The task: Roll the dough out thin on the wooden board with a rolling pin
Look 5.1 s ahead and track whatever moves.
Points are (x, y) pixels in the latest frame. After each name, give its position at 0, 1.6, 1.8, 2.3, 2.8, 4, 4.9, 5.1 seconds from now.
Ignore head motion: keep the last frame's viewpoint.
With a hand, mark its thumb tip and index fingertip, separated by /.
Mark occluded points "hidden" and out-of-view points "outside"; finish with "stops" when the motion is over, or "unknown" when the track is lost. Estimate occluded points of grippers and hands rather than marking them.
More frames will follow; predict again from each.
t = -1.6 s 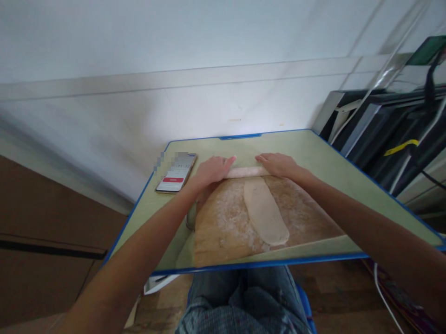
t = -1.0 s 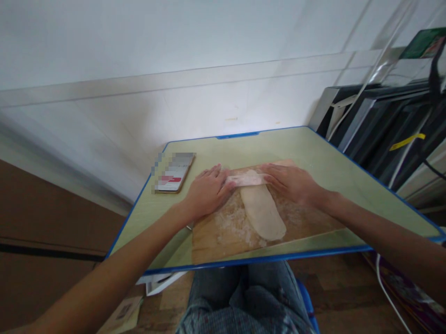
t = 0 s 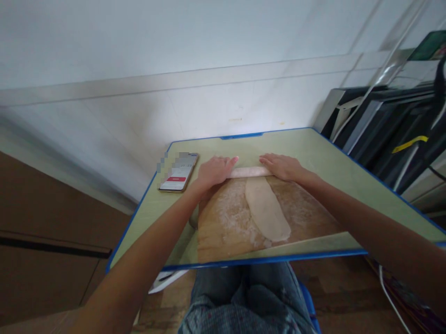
wooden rolling pin: (249, 172) (246, 170) (248, 172) (254, 183) (255, 182) (247, 168) (247, 169) (246, 166)
right hand: (262, 161)/(258, 164) (263, 156)/(259, 159) (265, 162)/(261, 166) (271, 181)/(272, 183) (278, 184)/(280, 181) (257, 153)/(253, 154) (258, 155)/(253, 155) (257, 152)/(254, 152)

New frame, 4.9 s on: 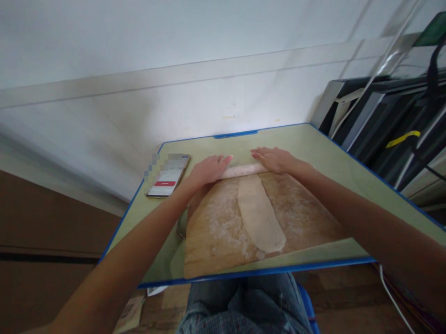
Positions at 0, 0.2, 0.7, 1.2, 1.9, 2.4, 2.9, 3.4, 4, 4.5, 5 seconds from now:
wooden rolling pin: (242, 171) (240, 167) (248, 181) (243, 171) (246, 175) (242, 168) (242, 157) (259, 150) stops
left hand: (230, 158)/(226, 165) (228, 153)/(224, 161) (236, 181)/(229, 174) (232, 160)/(225, 169) (233, 169)/(227, 171) (219, 156)/(221, 151) (236, 173)/(243, 167) (262, 190)/(260, 175) (225, 194)/(230, 195) (245, 235)/(284, 234) unknown
right hand: (253, 155)/(248, 155) (251, 151)/(249, 152) (261, 176)/(256, 170) unknown

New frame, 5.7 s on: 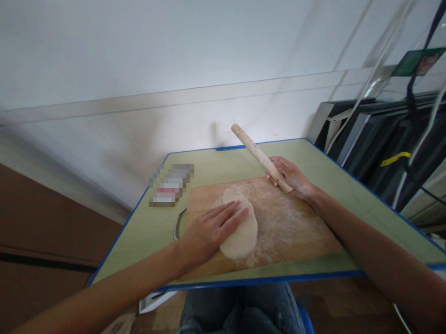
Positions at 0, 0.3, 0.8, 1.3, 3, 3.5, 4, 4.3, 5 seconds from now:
wooden rolling pin: (262, 158) (253, 163) (241, 198) (242, 190) (239, 199) (240, 186) (240, 196) (240, 194) (239, 181)
flat piece of dough: (238, 225) (239, 229) (240, 234) (243, 233) (242, 236) (247, 234) (243, 232) (242, 234) (247, 233)
left hand: (231, 231)/(248, 214) (224, 241)/(247, 225) (227, 200)/(222, 185) (230, 177)/(227, 182) (229, 201)/(226, 193) (227, 172)/(225, 179) (227, 197)/(223, 191) (227, 191)/(225, 185) (227, 165)/(224, 171)
right hand: (271, 160)/(267, 163) (262, 178)/(259, 170) (256, 206)/(247, 195) (249, 183)/(245, 177) unknown

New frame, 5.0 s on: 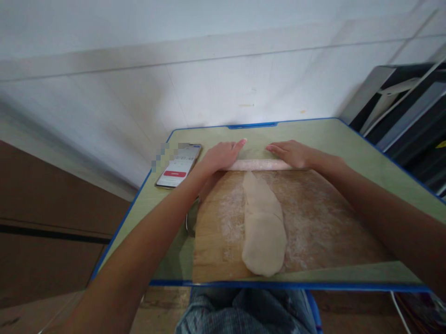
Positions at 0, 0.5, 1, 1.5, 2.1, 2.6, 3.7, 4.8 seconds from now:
wooden rolling pin: (256, 164) (260, 178) (260, 182) (257, 168) (252, 168) (265, 168) (297, 141) (268, 178)
flat piece of dough: (264, 224) (263, 224) (263, 227) (263, 225) (263, 225) (263, 225) (261, 223) (268, 234)
left hand: (243, 144)/(238, 152) (248, 171)/(238, 177) (246, 182)/(241, 168) (246, 149)/(238, 160) (238, 151)/(228, 158) (246, 159)/(236, 164) (266, 203)/(263, 181) (264, 220)/(268, 176)
right hand: (266, 149)/(262, 155) (275, 178)/(267, 175) (278, 189)/(270, 171) (271, 166)/(266, 158) (279, 172)/(281, 175) (294, 175)/(295, 171) (318, 164)/(320, 176) (299, 193)/(294, 188)

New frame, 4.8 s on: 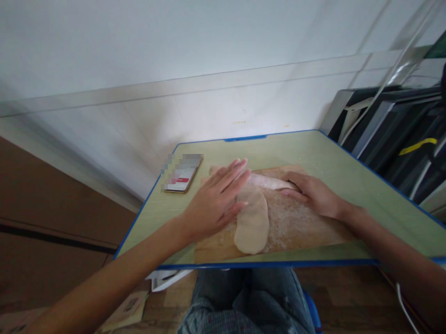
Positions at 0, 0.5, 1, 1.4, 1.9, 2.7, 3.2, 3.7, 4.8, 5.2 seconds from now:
wooden rolling pin: (256, 180) (255, 191) (255, 188) (259, 184) (255, 191) (255, 188) (253, 185) (252, 184) (250, 174) (251, 174)
left hand: (248, 208)/(252, 176) (238, 186)/(236, 184) (237, 177)/(237, 174) (236, 170)/(238, 170) (237, 183)/(235, 173) (235, 182)/(234, 176) (236, 171)/(231, 179) (234, 175)/(229, 170) (228, 161)/(224, 169) (228, 165)/(226, 171)
right hand: (280, 190)/(279, 188) (272, 197)/(260, 184) (270, 185)/(259, 174) (269, 175)/(260, 168) (270, 188)/(261, 174) (271, 182)/(265, 171) (268, 173)/(263, 166) (271, 176)/(265, 168) (267, 158)/(271, 169) (268, 164)/(267, 171)

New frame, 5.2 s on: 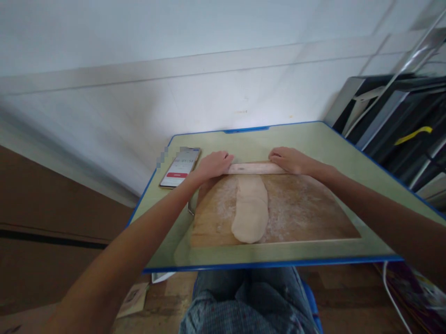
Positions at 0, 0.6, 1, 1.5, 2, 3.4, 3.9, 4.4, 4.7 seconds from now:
wooden rolling pin: (253, 168) (253, 173) (254, 170) (253, 164) (251, 161) (284, 137) stops
flat piece of dough: (252, 208) (252, 208) (252, 212) (253, 210) (251, 205) (259, 151) (261, 158) (248, 176) (251, 180)
left hand: (229, 158)/(226, 164) (236, 164)/(230, 172) (233, 158)/(229, 166) (231, 152)/(226, 160) (240, 144)/(233, 154) (259, 129)/(245, 150) (243, 100)/(253, 122) (237, 140)/(236, 152) (270, 183)/(268, 164)
right hand: (272, 157)/(270, 164) (273, 168)/(267, 170) (271, 156)/(273, 166) (266, 150)/(273, 161) (260, 167)/(264, 165) (287, 142)/(287, 156) (284, 141)/(286, 155) (284, 142)/(286, 154) (288, 143)/(287, 155)

